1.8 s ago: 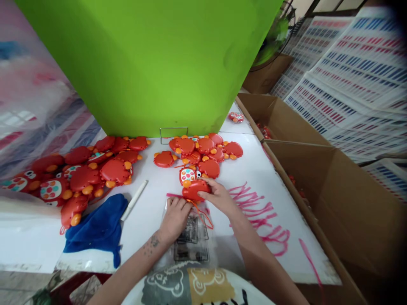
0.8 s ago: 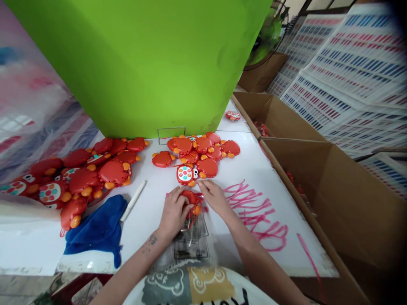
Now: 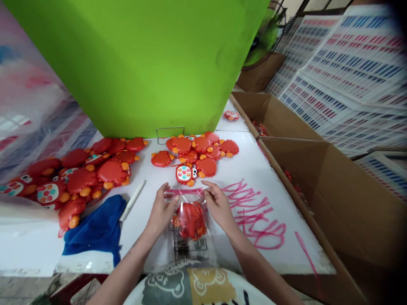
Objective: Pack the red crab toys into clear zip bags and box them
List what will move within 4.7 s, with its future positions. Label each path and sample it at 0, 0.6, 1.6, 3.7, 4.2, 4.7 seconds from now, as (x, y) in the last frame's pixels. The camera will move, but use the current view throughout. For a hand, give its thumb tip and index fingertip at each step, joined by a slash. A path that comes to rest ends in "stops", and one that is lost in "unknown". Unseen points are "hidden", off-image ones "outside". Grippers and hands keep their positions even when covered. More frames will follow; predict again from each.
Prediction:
red crab toy: (206, 167) (206, 167) (206, 167) hidden (217, 199) (213, 201)
clear plastic bag: hidden hidden (191, 245) (192, 227) stops
left hand: (179, 198)/(173, 187) (185, 201)/(191, 197) (180, 197)/(180, 199) (188, 206)/(187, 205) stops
right hand: (205, 191)/(202, 183) (186, 195)/(175, 185) (206, 188)/(206, 191) unknown

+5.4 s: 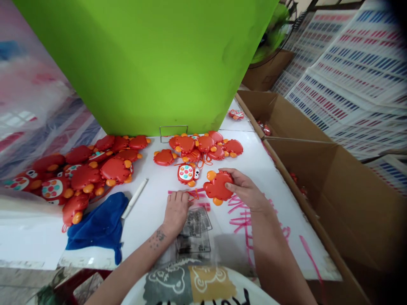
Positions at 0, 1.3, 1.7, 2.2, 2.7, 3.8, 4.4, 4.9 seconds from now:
red crab toy: (219, 186) (203, 190) (197, 189) (193, 201) (193, 231) (194, 222) (194, 214) (192, 212)
clear plastic bag: (193, 228) (193, 229) (193, 228) (194, 224) (193, 225) (195, 220) (193, 212) (191, 210)
pink peel-off strip: hidden hidden hidden hidden (197, 198) (190, 195) (240, 172) hidden
left hand: (191, 202)/(188, 198) (189, 205)/(193, 202) (194, 207)/(192, 206) (194, 204)/(191, 204) (196, 206)/(193, 209) (186, 202)/(191, 205) (180, 194)/(181, 193) (179, 196)/(180, 198)
right hand: (226, 184)/(221, 171) (210, 189)/(205, 175) (197, 184)/(194, 174) (200, 184)/(196, 181) (203, 194)/(199, 182) (188, 197)/(177, 188) (240, 172)/(238, 169) (206, 187)/(204, 187)

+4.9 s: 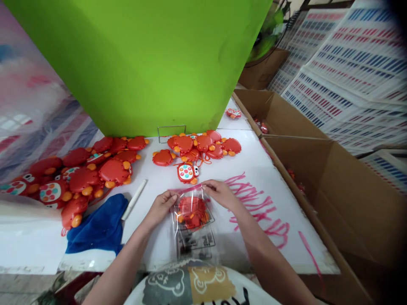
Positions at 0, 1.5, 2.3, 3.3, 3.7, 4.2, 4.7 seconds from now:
red crab toy: (192, 212) (301, 162) hidden hidden hidden hidden hidden
red crab toy: (186, 173) (186, 173) (198, 168) (191, 195) (190, 197) (195, 217) (193, 216)
clear plastic bag: (191, 209) (300, 161) hidden hidden hidden hidden hidden
clear plastic bag: (195, 242) (194, 227) (194, 225) (194, 223) (194, 220) (195, 215) (193, 213)
left hand: (179, 196)/(180, 198) (188, 206)/(186, 200) (187, 203)/(188, 196) (186, 202)/(187, 201) (188, 201)/(187, 202) (190, 205)/(190, 207) (182, 196)/(180, 192)
right hand: (206, 186)/(204, 186) (243, 165)/(243, 157) (202, 177)/(198, 163) (190, 186)/(186, 185) (203, 191)/(200, 186) (203, 191)/(202, 179) (207, 185)/(206, 174)

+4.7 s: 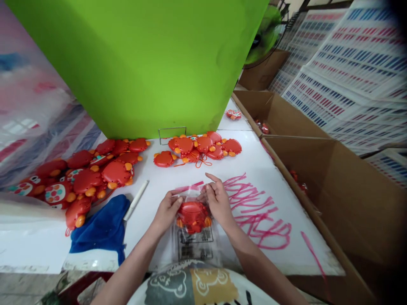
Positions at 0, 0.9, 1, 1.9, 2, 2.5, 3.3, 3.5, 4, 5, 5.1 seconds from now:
red crab toy: (193, 216) (195, 212) (195, 211) (194, 208) (195, 208) (202, 207) hidden hidden hidden hidden hidden
red crab toy: (232, 147) (232, 147) (232, 147) (232, 147) (232, 147) (232, 147) (231, 145) (220, 147) (212, 163) (195, 189) (196, 193)
red crab toy: (216, 152) (216, 152) (216, 152) (216, 152) (216, 152) (216, 152) (216, 152) (210, 156) (196, 173) stops
clear plastic bag: (193, 213) (194, 209) (194, 209) (193, 207) (194, 208) (199, 205) hidden hidden hidden hidden hidden
clear plastic bag: hidden (195, 240) (195, 240) (195, 240) (195, 240) (195, 240) (195, 240) (195, 240) (190, 228) stops
pink peel-off strip: hidden (208, 178) (229, 178) hidden hidden hidden hidden hidden hidden hidden hidden
left hand: (182, 196)/(180, 193) (183, 195)/(186, 193) (181, 194)/(182, 193) (177, 195)/(179, 190) (176, 197)/(179, 196) (175, 200)/(176, 203) (186, 203)/(183, 199) (186, 204)/(185, 197) (188, 203)/(185, 200) (189, 206)/(192, 204) (191, 206)/(192, 206)
right hand: (207, 186)/(206, 174) (217, 174)/(211, 169) (238, 172)/(234, 170) (207, 192)/(205, 189) (209, 192)/(207, 192) (213, 185)/(212, 178) (227, 140)/(237, 135) (210, 149)/(215, 145) (210, 168)/(216, 156) (200, 194)/(200, 180) (199, 192)/(198, 180)

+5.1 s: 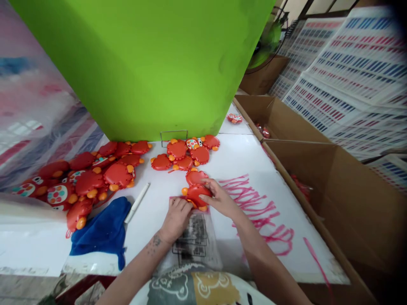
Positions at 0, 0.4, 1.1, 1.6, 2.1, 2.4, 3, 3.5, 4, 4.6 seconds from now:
red crab toy: (198, 197) (197, 211) (198, 231) (199, 225) (200, 226) (197, 217) (196, 216) (195, 217) (199, 219) (254, 186)
clear plastic bag: (192, 235) (194, 229) (198, 225) (200, 222) (201, 223) (196, 214) (195, 213) (194, 212) (198, 218) (255, 186)
pink peel-off strip: hidden hidden (196, 199) (193, 199) (211, 186) (219, 180) hidden hidden hidden (205, 199)
left hand: (192, 210)/(194, 209) (193, 207)/(193, 207) (190, 206)/(189, 205) (188, 205)/(189, 206) (189, 207)/(196, 203) (182, 201)/(183, 200) (185, 201)/(183, 205) (182, 196)/(181, 196) (177, 200)/(176, 203) (189, 202)/(188, 200)
right hand: (201, 196)/(200, 183) (200, 192)/(196, 192) (207, 198)/(202, 189) (203, 199)/(197, 189) (196, 197)/(187, 187) (230, 173)/(225, 172) (244, 170)/(244, 162) (207, 198)/(203, 195) (218, 201)/(216, 203) (269, 181)/(267, 181)

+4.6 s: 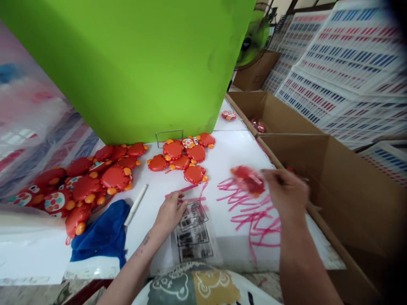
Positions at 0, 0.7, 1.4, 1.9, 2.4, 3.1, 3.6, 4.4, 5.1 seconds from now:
red crab toy: (195, 174) (195, 174) (195, 174) (195, 176) (211, 177) (201, 212) (197, 184) (190, 202) (192, 226)
clear plastic bag: (193, 231) (193, 233) (193, 232) (193, 232) (193, 230) (193, 237) (192, 232) (193, 227) (192, 220)
pink peel-off strip: (202, 197) (203, 198) (248, 176) stops
left hand: (187, 201)/(185, 199) (188, 206)/(183, 202) (186, 205)/(182, 202) (186, 203)/(182, 200) (189, 204)/(186, 203) (185, 206)/(179, 187) (189, 205)/(188, 203) (188, 203)/(188, 203) (185, 202)/(182, 197)
right hand: (262, 175)/(260, 175) (211, 186)/(208, 189) (216, 168)/(213, 160) (195, 182)/(193, 169) (214, 180)/(213, 177) (211, 211)/(205, 208) (206, 184)/(202, 172) (188, 181)/(183, 179) (197, 189)/(193, 183)

